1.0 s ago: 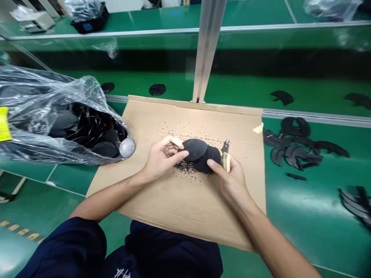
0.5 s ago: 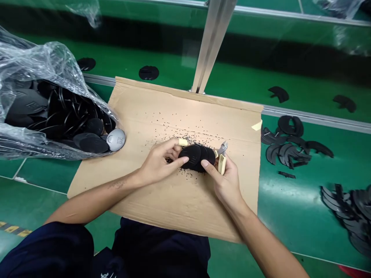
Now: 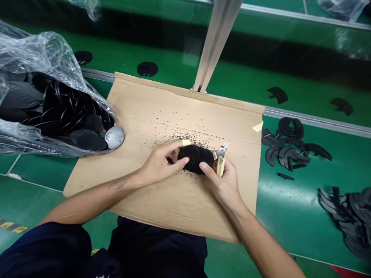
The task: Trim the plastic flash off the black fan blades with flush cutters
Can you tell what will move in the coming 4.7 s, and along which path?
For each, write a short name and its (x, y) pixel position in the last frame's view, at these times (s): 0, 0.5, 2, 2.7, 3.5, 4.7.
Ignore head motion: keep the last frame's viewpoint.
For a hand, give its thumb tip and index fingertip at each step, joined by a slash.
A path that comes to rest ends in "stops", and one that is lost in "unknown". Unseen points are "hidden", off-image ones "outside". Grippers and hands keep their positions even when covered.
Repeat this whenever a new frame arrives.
stack of black plastic fan blades: (195, 158) (192, 160) (186, 173) (186, 168) (185, 166) (185, 163)
yellow-handled flush cutters: (221, 161) (223, 161) (208, 175) (211, 173) (207, 167) (201, 175)
left hand: (186, 156)/(192, 144) (186, 158)/(183, 163) (192, 175)/(197, 167) (193, 174)/(197, 161) (188, 167)/(194, 161) (186, 160)/(188, 159)
right hand: (200, 160)/(202, 151) (199, 161)/(206, 153) (194, 171)/(194, 171) (191, 170)/(197, 169) (202, 161)/(200, 157) (200, 166)/(196, 166)

